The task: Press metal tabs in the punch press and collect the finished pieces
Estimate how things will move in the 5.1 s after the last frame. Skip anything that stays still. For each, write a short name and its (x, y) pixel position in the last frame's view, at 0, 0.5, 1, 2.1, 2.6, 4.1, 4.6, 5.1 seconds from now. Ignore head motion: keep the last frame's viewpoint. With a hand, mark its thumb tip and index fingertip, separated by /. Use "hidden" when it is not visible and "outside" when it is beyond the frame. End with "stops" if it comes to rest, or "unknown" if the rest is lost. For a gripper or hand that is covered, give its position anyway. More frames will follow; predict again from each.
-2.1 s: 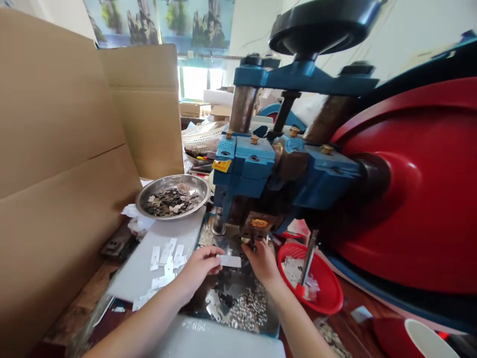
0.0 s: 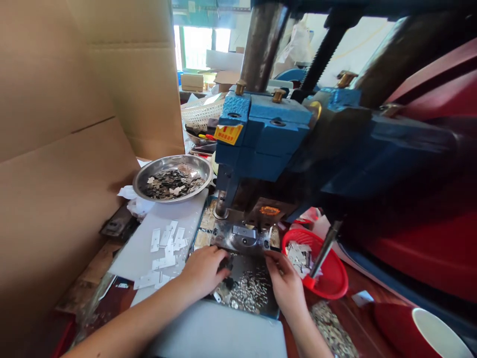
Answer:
flat silver metal tab: hidden hidden hidden hidden hidden (170, 228) (182, 231) (203, 244)
left hand: (226, 269)/(227, 260) (228, 267)/(233, 264) (225, 254)/(230, 253) (235, 228)/(238, 227) (237, 226)/(239, 225) (172, 232)/(170, 225) (182, 230)/(182, 229) (204, 241)/(209, 229)
right hand: (269, 257)/(264, 254) (269, 254)/(266, 246) (262, 254)/(259, 251) (248, 245)/(247, 232) (249, 243)/(247, 232) (310, 277)/(293, 258) (253, 230)/(255, 232) (264, 264)/(259, 259)

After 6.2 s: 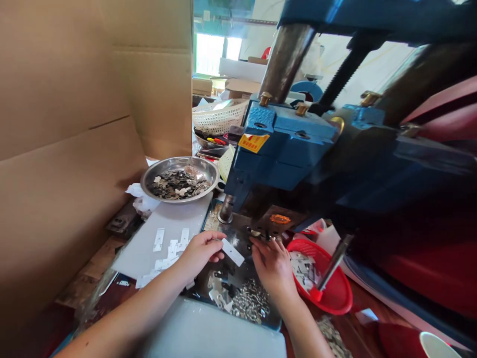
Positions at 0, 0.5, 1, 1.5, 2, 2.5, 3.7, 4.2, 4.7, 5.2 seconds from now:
flat silver metal tab: (233, 252) (245, 263) (247, 252) (249, 244) (250, 237) (250, 237) (250, 237) hidden hidden hidden
left hand: (223, 243)/(225, 237) (241, 252)/(240, 262) (249, 253)/(247, 245) (245, 235)/(251, 228) (229, 246)/(232, 246) (225, 271)/(226, 268) (230, 236)/(235, 237) (243, 231)/(246, 232) stops
right hand: (256, 246)/(250, 238) (244, 262)/(244, 268) (251, 255)/(252, 249) (256, 237)/(256, 230) (275, 250)/(273, 245) (273, 261)/(270, 252) (249, 246)/(249, 237) (254, 249)/(253, 239) (249, 247)/(249, 237) (252, 251)/(250, 240)

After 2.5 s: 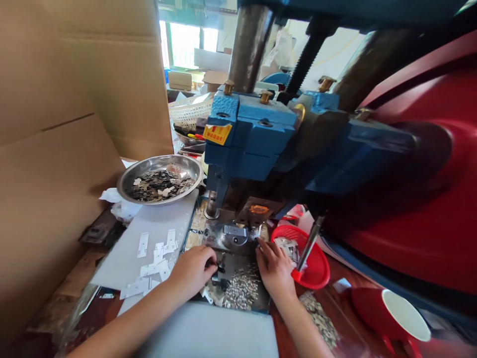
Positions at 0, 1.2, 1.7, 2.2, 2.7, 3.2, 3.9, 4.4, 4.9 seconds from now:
left hand: (214, 266)/(215, 263) (216, 232)/(221, 232) (228, 225)/(231, 225) (226, 225)/(230, 224) (227, 225)/(231, 224) (227, 226)/(232, 224) (227, 226)/(232, 225) (218, 223)/(224, 220) (187, 265)/(193, 246)
right hand: (259, 249)/(256, 241) (235, 239)/(235, 230) (240, 241)/(238, 231) (235, 240)/(235, 230) (239, 243)/(236, 233) (238, 240)/(236, 232) (238, 240)/(236, 233) (264, 245)/(258, 239) unknown

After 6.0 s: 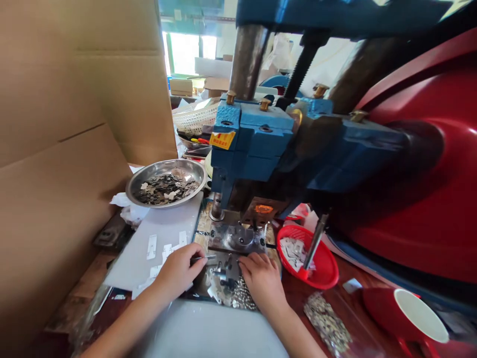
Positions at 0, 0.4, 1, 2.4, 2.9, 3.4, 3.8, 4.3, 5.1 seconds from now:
flat silver metal tab: (207, 260) (210, 256) (227, 248) hidden (240, 232) stops
left hand: (203, 259)/(203, 260) (207, 252)/(209, 249) (220, 250)/(226, 240) (237, 229)/(242, 223) (225, 229)/(228, 225) (229, 268)/(228, 266) (227, 271)/(228, 268) (227, 271)/(227, 269) (225, 272)/(224, 265)
right hand: (244, 262)/(239, 260) (242, 257)/(240, 260) (245, 247)/(242, 235) (248, 230)/(249, 227) (259, 236)/(259, 231) (266, 253)/(262, 250) (261, 253)/(258, 247) (258, 258)/(253, 258) (234, 264)/(230, 261)

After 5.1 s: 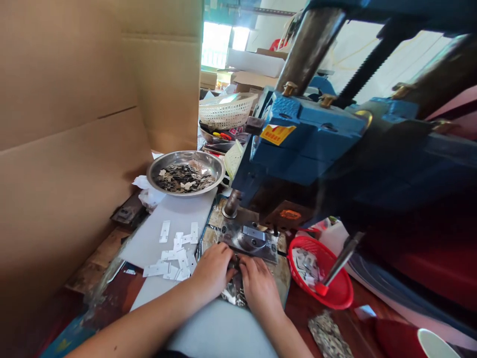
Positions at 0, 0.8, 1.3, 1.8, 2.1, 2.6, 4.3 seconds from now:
left hand: (233, 269)/(233, 262) (237, 262)/(242, 261) (239, 231)/(244, 229) (249, 227)/(251, 225) (249, 227)/(251, 226) (246, 227)/(250, 225) (216, 234)/(218, 240)
right hand: (244, 264)/(239, 259) (262, 253)/(259, 253) (256, 239)/(254, 233) (260, 242)/(258, 232) (261, 244)/(258, 233) (257, 241)/(255, 232) unknown

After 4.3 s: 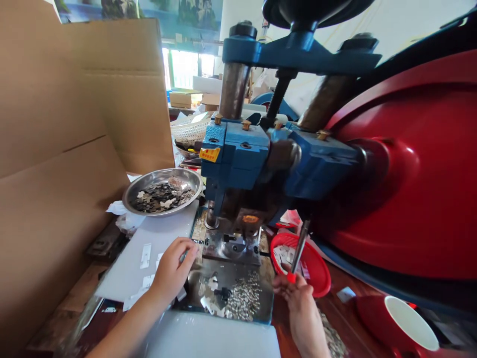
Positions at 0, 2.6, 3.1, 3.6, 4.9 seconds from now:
red plastic basket: (300, 264) outside hidden hidden hidden

